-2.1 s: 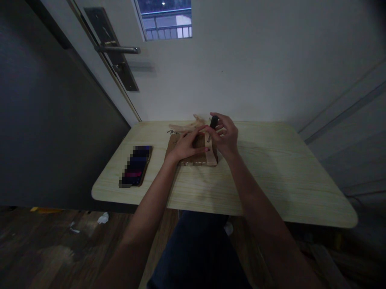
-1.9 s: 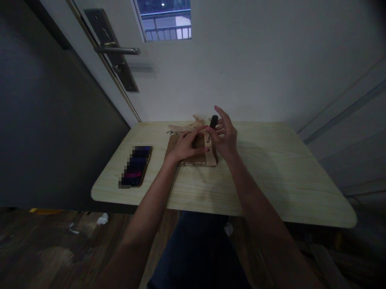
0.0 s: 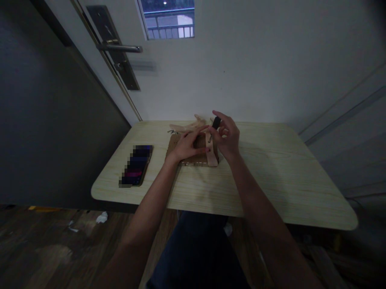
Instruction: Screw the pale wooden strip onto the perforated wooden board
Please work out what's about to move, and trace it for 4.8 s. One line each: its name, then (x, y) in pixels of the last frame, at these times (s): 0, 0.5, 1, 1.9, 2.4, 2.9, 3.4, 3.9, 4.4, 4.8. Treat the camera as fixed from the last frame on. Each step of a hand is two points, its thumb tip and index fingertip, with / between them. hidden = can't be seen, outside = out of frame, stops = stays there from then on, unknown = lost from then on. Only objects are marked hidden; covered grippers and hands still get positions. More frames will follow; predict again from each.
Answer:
right hand: (209, 126)/(214, 113) (216, 125)/(213, 114) (211, 125)/(215, 114) (213, 125)/(215, 115) (220, 123)/(218, 116) (214, 125)/(216, 115) stops

